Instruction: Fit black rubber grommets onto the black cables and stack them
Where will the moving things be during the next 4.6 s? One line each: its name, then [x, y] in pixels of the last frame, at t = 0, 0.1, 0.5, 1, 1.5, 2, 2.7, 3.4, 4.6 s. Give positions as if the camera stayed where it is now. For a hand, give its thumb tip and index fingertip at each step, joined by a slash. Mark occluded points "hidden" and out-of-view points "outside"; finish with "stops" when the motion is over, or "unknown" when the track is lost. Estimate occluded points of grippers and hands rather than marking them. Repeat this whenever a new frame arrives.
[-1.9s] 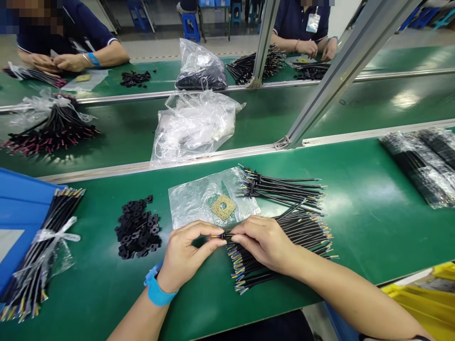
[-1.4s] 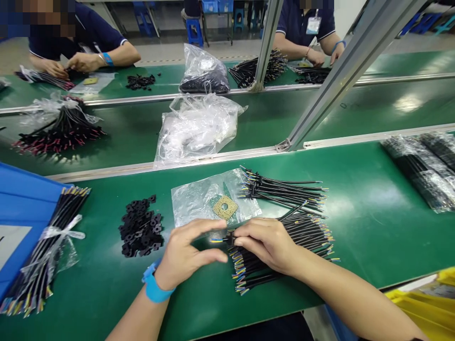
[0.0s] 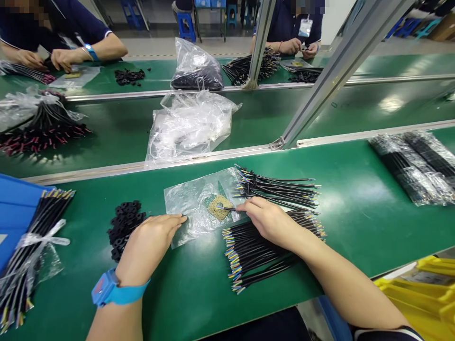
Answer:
black cable: [269, 214] [270, 216] [272, 217] [262, 222] [260, 227] [258, 233] [254, 242] [283, 243] hidden
black rubber grommet: [186, 218] [186, 217] [187, 213] [203, 215] [206, 217] [220, 233] [225, 250] [254, 240] hidden
left hand: [181, 223]/[186, 220] [178, 223]/[187, 219] [187, 218]/[188, 207] [202, 217]/[205, 207] [206, 219]/[208, 210] [225, 238]/[224, 226] [233, 257]/[234, 242] [202, 240]/[202, 208] [184, 227]/[192, 221]
right hand: [251, 213]/[238, 212] [249, 213]/[238, 214] [245, 213]/[242, 214] [245, 222]/[232, 214] [246, 225]/[229, 221] [238, 235]/[233, 231] [230, 251]/[234, 261] [258, 242]/[252, 242] [241, 216]/[238, 216]

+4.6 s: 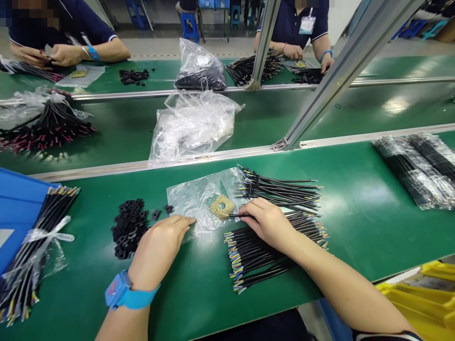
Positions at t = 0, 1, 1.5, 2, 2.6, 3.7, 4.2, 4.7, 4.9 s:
black cable: [270, 219] [261, 221] [260, 227] [257, 239] [256, 247] hidden hidden hidden hidden
black rubber grommet: [191, 224] [207, 219] [214, 224] [225, 244] [230, 256] hidden hidden hidden hidden
black rubber grommet: hidden hidden hidden hidden hidden [170, 206] [182, 204] [194, 209] [201, 214]
left hand: [186, 226]/[193, 221] [206, 221]/[207, 212] [217, 229]/[213, 218] [232, 253]/[227, 239] [238, 270]/[238, 249] [172, 208]/[171, 203] [189, 210]/[182, 196] [197, 212]/[197, 200] [200, 215]/[205, 206]
right hand: [243, 217]/[240, 216] [242, 220]/[232, 215] [241, 226]/[231, 222] [234, 245]/[230, 243] [232, 256]/[238, 266] [248, 231]/[246, 228] [242, 215]/[241, 216] [247, 211]/[240, 210] [247, 216]/[235, 211]

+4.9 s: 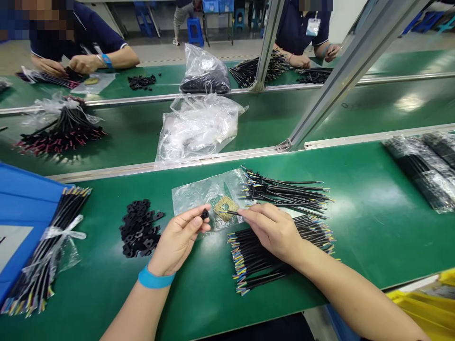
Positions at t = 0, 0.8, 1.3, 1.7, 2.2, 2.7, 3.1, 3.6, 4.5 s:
black cable: [269, 220] [265, 234] [261, 239] [259, 245] [279, 238] [286, 232] [290, 194] hidden hidden
black rubber grommet: [205, 214] [220, 229] [227, 240] [228, 247] [243, 236] [252, 224] [262, 193] hidden hidden
black rubber grommet: hidden hidden hidden hidden hidden hidden hidden [167, 206] [193, 209]
left hand: [203, 215]/[209, 206] [225, 234]/[225, 220] [231, 247]/[232, 230] [235, 255]/[237, 237] [187, 233]/[190, 206] [153, 206]/[146, 200] [149, 210]/[148, 207] [168, 210]/[167, 206] [194, 214]/[190, 208]
right hand: [250, 217]/[238, 212] [250, 241]/[236, 230] [238, 245]/[235, 248] [238, 249]/[235, 251] [247, 239]/[243, 236] [258, 229]/[253, 228] [275, 195]/[270, 194] [254, 232]/[255, 230] [249, 218]/[244, 220]

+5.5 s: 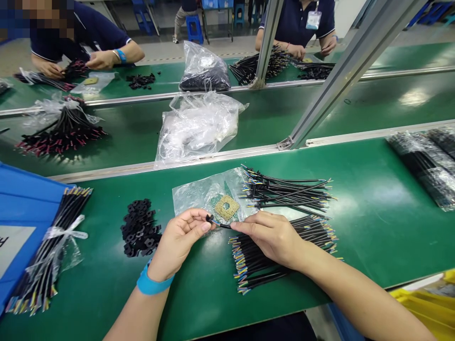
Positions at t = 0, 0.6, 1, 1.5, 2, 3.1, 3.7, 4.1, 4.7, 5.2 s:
black cable: [262, 230] [263, 236] [262, 238] [259, 241] [298, 210] hidden hidden hidden hidden hidden
black rubber grommet: [209, 219] [227, 235] [232, 241] [232, 244] [259, 207] hidden hidden hidden hidden hidden
black rubber grommet: hidden hidden hidden hidden hidden hidden [181, 212] [187, 212] [190, 213] [200, 214]
left hand: [212, 221]/[208, 216] [224, 238]/[223, 231] [229, 245]/[227, 240] [235, 246]/[232, 240] [128, 204]/[126, 194] [163, 218]/[160, 214] [183, 215]/[182, 211] [189, 215]/[188, 210] [193, 217]/[189, 212] [204, 219]/[198, 213]
right hand: [248, 228]/[233, 226] [242, 237]/[238, 234] [241, 241]/[238, 243] [238, 245]/[236, 246] [263, 212]/[260, 208] [256, 234]/[254, 235] [247, 240]/[244, 233] [241, 239]/[244, 237] [244, 220]/[237, 219] [250, 218]/[235, 212]

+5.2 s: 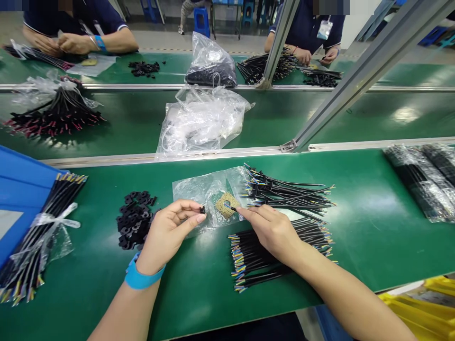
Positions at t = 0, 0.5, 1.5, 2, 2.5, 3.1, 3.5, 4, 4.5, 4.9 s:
black cable: [274, 221] [267, 232] [262, 241] [260, 244] [295, 195] hidden hidden hidden hidden hidden
black rubber grommet: [202, 209] [212, 219] [233, 243] [233, 246] [267, 195] hidden hidden hidden hidden hidden
black rubber grommet: hidden hidden hidden hidden hidden [203, 214] [197, 220] [196, 222] [210, 210] [215, 216]
left hand: [207, 214]/[200, 209] [217, 221]/[210, 216] [232, 245]/[230, 242] [234, 258]/[232, 239] [158, 210]/[148, 215] [203, 217]/[200, 218] [197, 221]/[203, 213] [194, 225]/[202, 218] [211, 215]/[209, 205] [217, 218]/[213, 211]
right hand: [252, 217]/[238, 210] [251, 232]/[235, 226] [241, 244]/[238, 248] [240, 246]/[239, 250] [272, 201]/[269, 196] [248, 231]/[251, 233] [244, 225]/[245, 227] [244, 219]/[238, 217] [248, 217]/[235, 211] [249, 224]/[235, 218]

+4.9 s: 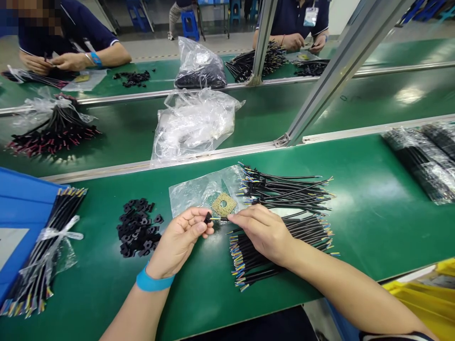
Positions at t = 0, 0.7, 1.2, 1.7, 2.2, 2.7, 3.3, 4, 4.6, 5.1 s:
black cable: [260, 223] [257, 234] [256, 237] [261, 232] [283, 195] hidden hidden hidden hidden hidden
black rubber grommet: [208, 218] [221, 236] [228, 244] [231, 239] [259, 196] hidden hidden hidden hidden hidden
black cable: hidden hidden hidden hidden [264, 222] [264, 222] [271, 216] [275, 209] [277, 209] [271, 212]
black rubber grommet: hidden hidden hidden hidden hidden hidden hidden [166, 201] [168, 198] [197, 211]
left hand: [209, 220]/[208, 213] [226, 241]/[222, 231] [235, 251]/[231, 241] [232, 248]/[231, 225] [225, 234]/[227, 221] [230, 237]/[236, 232] [126, 207]/[125, 205] [164, 206]/[168, 200] [165, 202]/[165, 196] [199, 215]/[198, 202]
right hand: [242, 222]/[227, 218] [236, 236]/[232, 233] [232, 243]/[232, 248] [243, 234]/[242, 234] [270, 201]/[268, 186] [276, 188]/[272, 170] [248, 220]/[248, 222] [250, 207]/[242, 205] [251, 211]/[242, 211] [251, 210]/[238, 204]

